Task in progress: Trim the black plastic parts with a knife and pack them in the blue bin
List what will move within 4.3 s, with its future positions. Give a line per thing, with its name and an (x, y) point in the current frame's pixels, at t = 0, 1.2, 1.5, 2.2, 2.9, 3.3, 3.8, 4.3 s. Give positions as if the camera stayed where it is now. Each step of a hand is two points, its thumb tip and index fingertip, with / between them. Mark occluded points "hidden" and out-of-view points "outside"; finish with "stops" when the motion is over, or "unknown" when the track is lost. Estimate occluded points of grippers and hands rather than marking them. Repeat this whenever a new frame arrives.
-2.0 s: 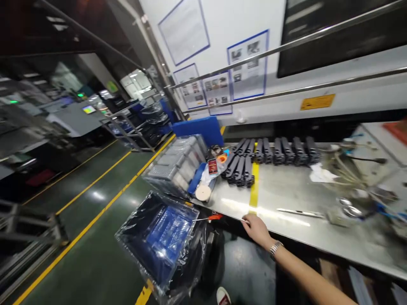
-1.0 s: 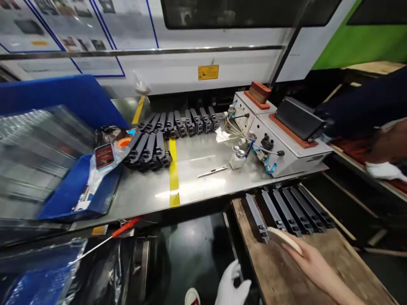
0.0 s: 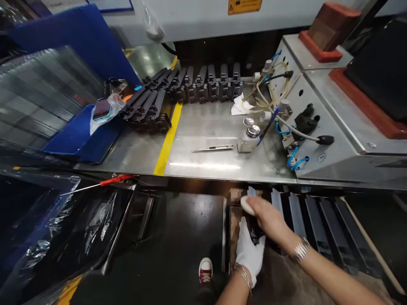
round cream pad: (248, 205) (279, 233) (292, 206) (311, 206) (321, 244) (340, 247) (345, 222) (339, 206)
right hand: (253, 213)/(244, 205) (280, 228)/(270, 221) (296, 216)/(285, 208) (307, 216)/(297, 207) (318, 236)/(306, 227) (331, 238)/(320, 230) (339, 225)/(327, 216) (336, 218)/(328, 211)

